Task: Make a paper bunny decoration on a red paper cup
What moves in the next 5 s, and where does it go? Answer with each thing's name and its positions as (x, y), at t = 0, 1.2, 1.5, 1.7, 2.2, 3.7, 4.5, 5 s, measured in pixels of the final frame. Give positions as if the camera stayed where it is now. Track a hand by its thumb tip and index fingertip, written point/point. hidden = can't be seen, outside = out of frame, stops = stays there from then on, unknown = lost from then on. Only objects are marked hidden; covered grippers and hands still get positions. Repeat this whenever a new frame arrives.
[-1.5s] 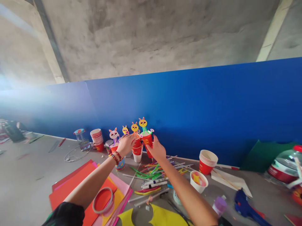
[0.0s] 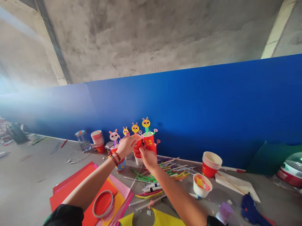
red cup with yellow bunny on orange straws: (137, 142) (134, 140) (130, 137) (125, 141) outside outside outside outside
white marker with blue end: (183, 194) (183, 194) (183, 194) (183, 194) (183, 194) (183, 194) (183, 194) (172, 191)
left hand: (136, 141)/(137, 142) (131, 138)/(133, 138) (125, 135)/(126, 136) (122, 141)/(123, 142) outside (160, 211)/(159, 214) (159, 213)/(157, 208) (156, 208)/(157, 212)
right hand: (140, 154)/(141, 150) (147, 139)/(147, 138) (147, 140)/(146, 136) (154, 146)/(152, 140) outside/(177, 213) outside (190, 211)/(186, 208) (170, 188)/(173, 185)

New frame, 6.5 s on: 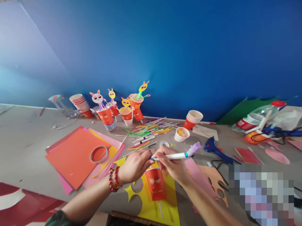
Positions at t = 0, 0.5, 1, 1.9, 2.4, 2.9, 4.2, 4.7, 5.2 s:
white marker with blue end: (173, 156) (179, 149) (164, 149) (162, 153) (162, 153) (162, 153) (163, 153) (163, 153) (164, 151)
blue marker cap: (154, 159) (139, 159) (143, 164) (146, 165) stops
left hand: (155, 161)/(151, 165) (137, 159)/(141, 160) (144, 166)/(149, 166) (147, 167)/(149, 169) stops
right hand: (156, 154)/(154, 162) (171, 145)/(172, 149) (158, 152)/(158, 153) (158, 152)/(159, 157) (158, 153)/(158, 157) (158, 151)/(157, 156) (159, 152)/(160, 157) (159, 153)/(160, 158) (161, 149)/(161, 155)

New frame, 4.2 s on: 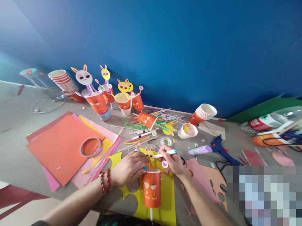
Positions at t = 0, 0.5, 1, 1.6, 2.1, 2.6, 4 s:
white marker with blue end: (166, 154) (165, 154) (168, 152) (164, 149) (163, 150) (160, 148) (159, 149)
blue marker cap: (145, 169) (145, 169) (144, 170) (137, 167) (136, 158) (139, 158) (139, 159)
left hand: (147, 171)/(147, 171) (147, 171)/(147, 171) (146, 173)/(147, 171) (138, 169)/(142, 167) (137, 158)/(142, 156) (139, 159)/(145, 157) (140, 160)/(146, 157)
right hand: (160, 151)/(161, 157) (160, 152)/(161, 158) (163, 148)/(163, 155) (160, 145)/(160, 151) (157, 147)/(158, 152) (156, 145)/(156, 151) (155, 147)/(155, 152)

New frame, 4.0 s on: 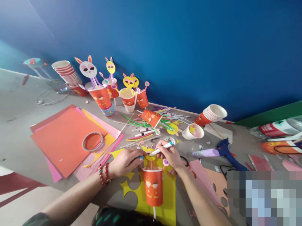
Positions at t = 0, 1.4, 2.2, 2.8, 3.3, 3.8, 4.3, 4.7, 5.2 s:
white marker with blue end: (162, 148) (161, 148) (162, 148) (171, 143) (181, 160) (188, 180) (258, 219) (233, 214) (193, 188)
blue marker cap: (142, 158) (142, 158) (142, 158) (141, 159) (141, 160) (156, 173) (195, 192) (199, 181) (200, 174)
left hand: (142, 159)/(149, 156) (143, 159)/(149, 156) (142, 159)/(148, 157) (141, 158)/(146, 159) (144, 160)/(148, 157) (158, 169)/(157, 168) (197, 191)/(180, 178) (150, 166)/(152, 161) (149, 175)/(150, 178)
right hand: (158, 146)/(158, 151) (157, 147)/(158, 151) (158, 146)/(158, 151) (169, 137)/(166, 143) (175, 150)/(172, 158) (177, 162)/(172, 171) (216, 171)/(208, 188) (208, 192)/(201, 186) (204, 192)/(193, 177)

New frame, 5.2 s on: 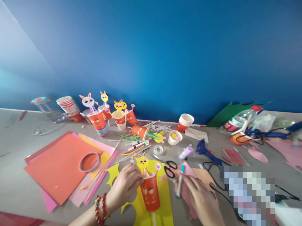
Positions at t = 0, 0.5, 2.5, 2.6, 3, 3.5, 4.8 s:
red cup with yellow bunny on orange straws: (150, 191) (151, 180) (116, 109) (116, 109) (113, 109) (116, 110) (116, 109)
white marker with blue end: (180, 183) (181, 177) hidden hidden hidden hidden hidden
left hand: (142, 178)/(143, 181) (140, 181)/(146, 179) (119, 113)/(111, 105) (118, 113)/(110, 105) (115, 114)/(107, 105) (117, 115)/(110, 107) (121, 125)/(112, 118)
right hand: (191, 187)/(180, 176) (151, 190)/(152, 167) (139, 135)/(139, 133) (140, 135)/(139, 133) (139, 133)/(137, 131) unknown

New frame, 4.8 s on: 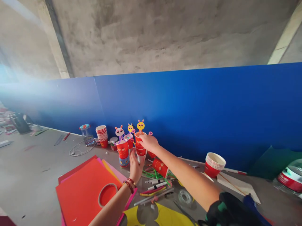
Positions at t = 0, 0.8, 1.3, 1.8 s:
red cup with wide yellow animal face: (151, 153) (151, 153) (150, 149) (154, 147)
left hand: (142, 156)/(135, 148) (143, 151)/(136, 145) stops
right hand: (139, 143)/(140, 139) (140, 140)/(139, 138) (149, 146)/(149, 142) (156, 146)/(157, 144)

